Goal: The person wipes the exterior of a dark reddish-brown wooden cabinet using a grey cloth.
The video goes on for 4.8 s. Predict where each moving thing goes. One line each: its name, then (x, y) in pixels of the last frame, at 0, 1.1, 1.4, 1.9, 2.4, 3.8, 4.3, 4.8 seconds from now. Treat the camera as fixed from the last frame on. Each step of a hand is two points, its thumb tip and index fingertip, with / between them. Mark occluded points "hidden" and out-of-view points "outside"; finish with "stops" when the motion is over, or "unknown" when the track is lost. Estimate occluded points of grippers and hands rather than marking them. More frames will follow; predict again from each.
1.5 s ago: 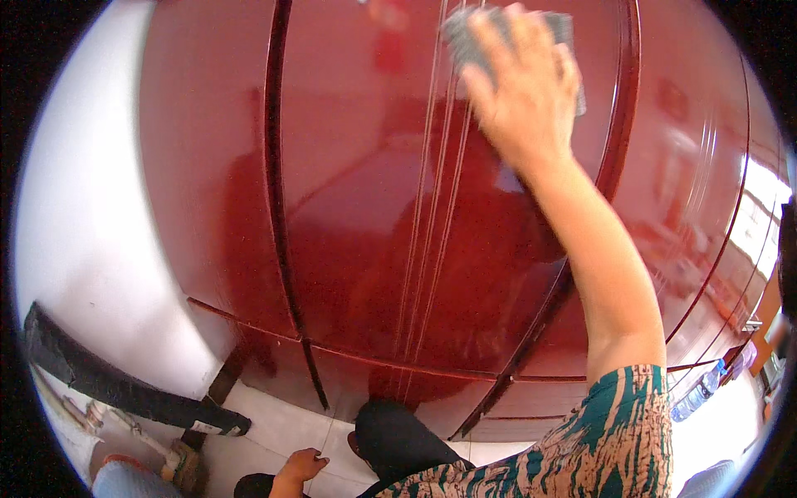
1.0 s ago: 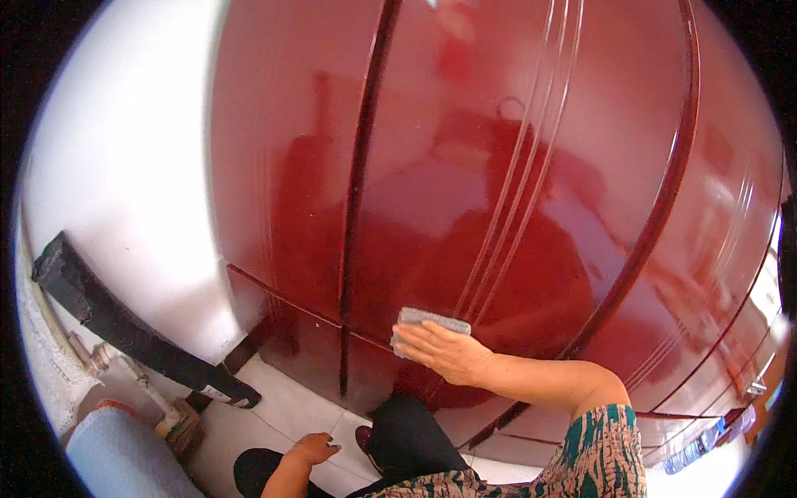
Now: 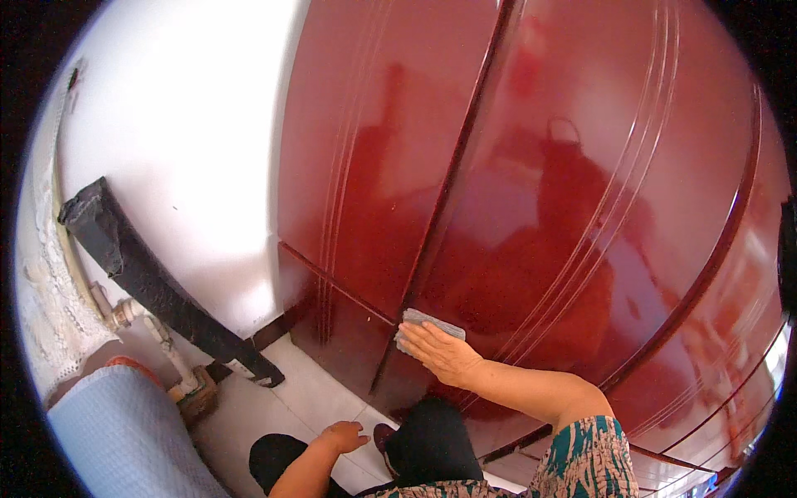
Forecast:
grey cleaning cloth: (430, 332) (639, 190) (587, 343) (548, 381) (665, 238) (503, 412) (405, 351) (388, 299)
left hand: (368, 441)/(358, 430) (322, 435)/(318, 426) (340, 437)/(329, 427) (334, 440)/(324, 430) (337, 444)/(328, 434) (349, 445)/(338, 434) (356, 446)/(346, 435) (368, 440)/(358, 431)
right hand: (424, 358)/(403, 334) (600, 194)/(632, 159) (553, 351)/(579, 327) (521, 390)/(537, 369) (672, 223)/(700, 196) (498, 429)/(495, 409) (406, 368)/(400, 345) (387, 328)/(371, 299)

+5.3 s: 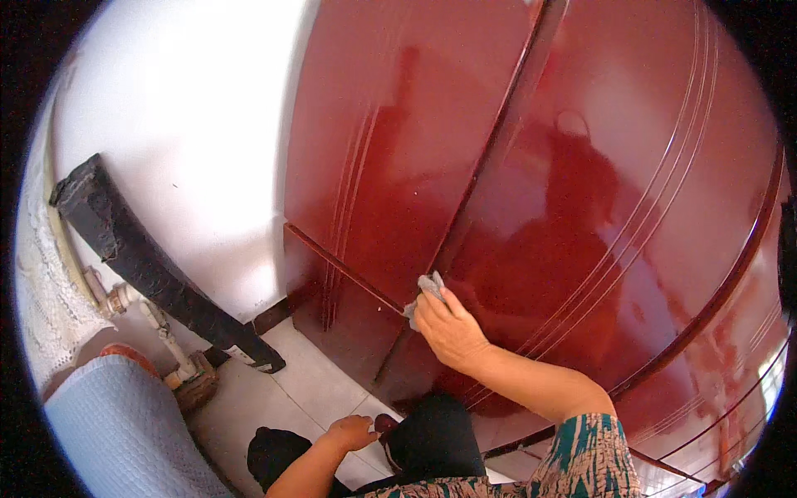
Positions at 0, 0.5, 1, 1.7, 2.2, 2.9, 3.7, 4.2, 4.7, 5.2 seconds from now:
grey cleaning cloth: (425, 299) (516, 142) (438, 287) (618, 341) (606, 320) (499, 355) (523, 317) (416, 237) (485, 77) (381, 274)
left hand: (379, 436)/(368, 426) (387, 435)/(378, 426) (382, 432)/(371, 423) (395, 420)/(416, 416) outside outside (341, 406)/(338, 407) (353, 406)/(353, 405) (364, 428)/(363, 425) (364, 430)/(361, 423)
right hand: (428, 329)/(419, 306) (500, 177)/(500, 155) (431, 319)/(429, 302) (597, 358)/(613, 333) (588, 340)/(602, 313) (501, 375)/(490, 353) (527, 338)/(521, 312) (416, 271)/(403, 236) (461, 115)/(470, 68) (384, 299)/(363, 270)

